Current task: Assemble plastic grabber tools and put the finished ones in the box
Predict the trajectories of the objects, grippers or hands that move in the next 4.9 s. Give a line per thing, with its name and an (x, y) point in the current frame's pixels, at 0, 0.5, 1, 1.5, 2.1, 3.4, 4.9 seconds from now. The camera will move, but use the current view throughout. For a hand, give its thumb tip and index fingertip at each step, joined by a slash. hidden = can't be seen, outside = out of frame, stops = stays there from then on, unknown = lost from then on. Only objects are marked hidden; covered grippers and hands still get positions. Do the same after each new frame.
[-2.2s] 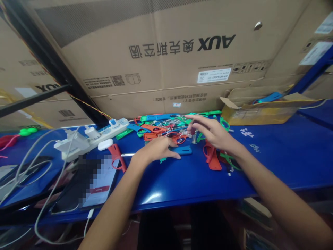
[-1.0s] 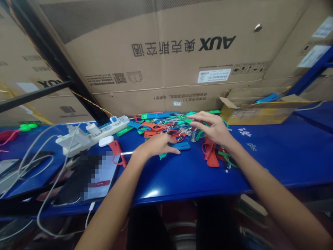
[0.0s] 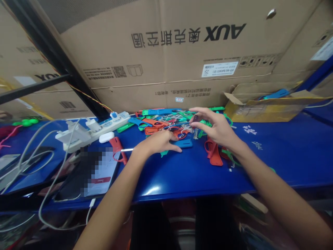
right hand: (193, 123)/(187, 112) (195, 121)/(189, 115) stops

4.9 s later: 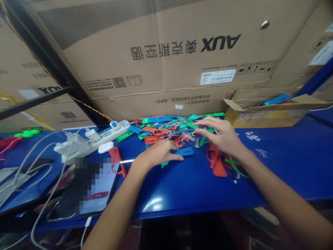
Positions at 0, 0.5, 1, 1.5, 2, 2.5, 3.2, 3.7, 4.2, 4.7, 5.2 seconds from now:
right hand: (197, 129)/(190, 125) (198, 127)/(188, 119) (197, 129)/(188, 121) (198, 128)/(190, 123) (197, 129)/(187, 118) (197, 129)/(188, 124) (198, 129)/(187, 119) (197, 130)/(190, 127) (197, 132)/(192, 130) (199, 130)/(192, 129) (193, 131)/(199, 131)

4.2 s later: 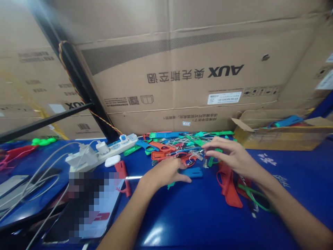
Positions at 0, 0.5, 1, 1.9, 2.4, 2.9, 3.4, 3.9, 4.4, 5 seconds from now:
blue grabber tool with metal shaft: (188, 174) (188, 173) (188, 172) (189, 173) (189, 173) (188, 172) (188, 166) (194, 154) (193, 154) (154, 141)
left hand: (192, 181)/(183, 178) (193, 181)/(184, 177) (193, 182)/(184, 177) (193, 181)/(185, 177) (193, 182)/(184, 178) (194, 182)/(186, 178) (193, 174)/(192, 161) (196, 157)/(210, 152) (190, 142)/(203, 151) (155, 140)/(159, 146)
right hand: (208, 152)/(201, 149) (209, 151)/(202, 148) (203, 150)/(209, 151) (201, 154)/(206, 149) (208, 150)/(198, 141) (203, 152)/(205, 149) (220, 136)/(216, 133) (195, 162)/(199, 170) (192, 163)/(190, 174) (197, 153)/(198, 160)

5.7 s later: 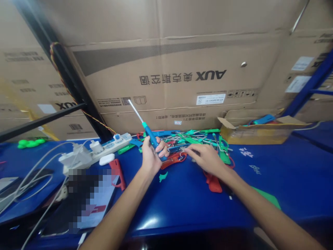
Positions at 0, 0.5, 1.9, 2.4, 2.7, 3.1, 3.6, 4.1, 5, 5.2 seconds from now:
blue grabber tool with metal shaft: (152, 138) (165, 142) hidden hidden (271, 120) stops
blue plastic handle shell: hidden hidden hidden hidden (155, 134) (155, 134) (166, 134) (165, 133) (156, 135) (159, 141)
left hand: (154, 137)/(157, 143) (165, 137)/(173, 145) (198, 169)/(191, 178) (202, 176)/(194, 182) (199, 167)/(194, 173) (177, 143)/(175, 143) (171, 142)/(171, 145) (164, 134)/(164, 139) (151, 136)/(150, 138) (148, 135)/(147, 135)
right hand: (186, 150)/(187, 157) (174, 173)/(178, 162) unknown

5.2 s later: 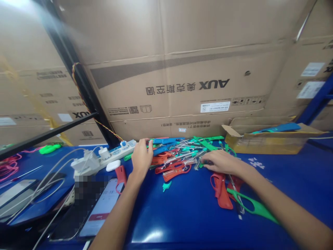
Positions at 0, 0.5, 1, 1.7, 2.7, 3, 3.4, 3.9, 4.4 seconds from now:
green plastic handle shell: (204, 164) (222, 156) (209, 173) (191, 195) (191, 195) (191, 195) (191, 197) (194, 180) (194, 181)
metal rod with green collar and wires: hidden hidden hidden (195, 153) (197, 146) (197, 156) (186, 159) (187, 157) (182, 162)
left hand: (152, 142)/(151, 142) (159, 143)/(161, 144) (172, 150)/(174, 149) (188, 173)/(190, 167) (191, 165)/(191, 146) (188, 162)/(193, 154) (178, 155)/(183, 150) (178, 155)/(181, 153) (177, 158)/(177, 158)
right hand: (207, 165)/(205, 167) (221, 143)/(222, 146) unknown

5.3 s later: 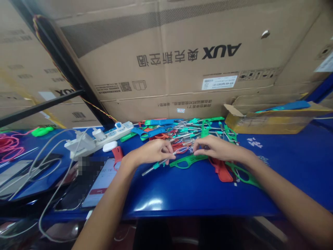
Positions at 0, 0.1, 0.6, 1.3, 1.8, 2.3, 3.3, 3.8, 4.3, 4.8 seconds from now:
green plastic handle shell: (191, 160) (187, 161) (186, 162) (184, 159) (184, 158) (185, 157) (184, 158) (186, 157) (187, 155) (187, 158)
metal rod with green collar and wires: (162, 163) (160, 165) (160, 168) (172, 159) (174, 157) (180, 153) (180, 154) (181, 153) (185, 151) (185, 156)
left hand: (176, 157)/(172, 157) (175, 162)/(169, 163) (173, 168)/(172, 166) (168, 161)/(170, 162) (171, 164)/(176, 154) (180, 159)/(178, 156) (179, 154)/(178, 155) (179, 155)/(179, 157) (182, 153)/(182, 153) (183, 158)/(183, 159)
right hand: (194, 154)/(194, 154) (193, 159)/(194, 161) (192, 161)/(194, 162) (192, 160)/(192, 160) (189, 157)/(191, 158) (191, 156)/(193, 157) (190, 156)/(194, 160) (190, 154)/(195, 157) (191, 154)/(192, 156) (189, 154)/(192, 157)

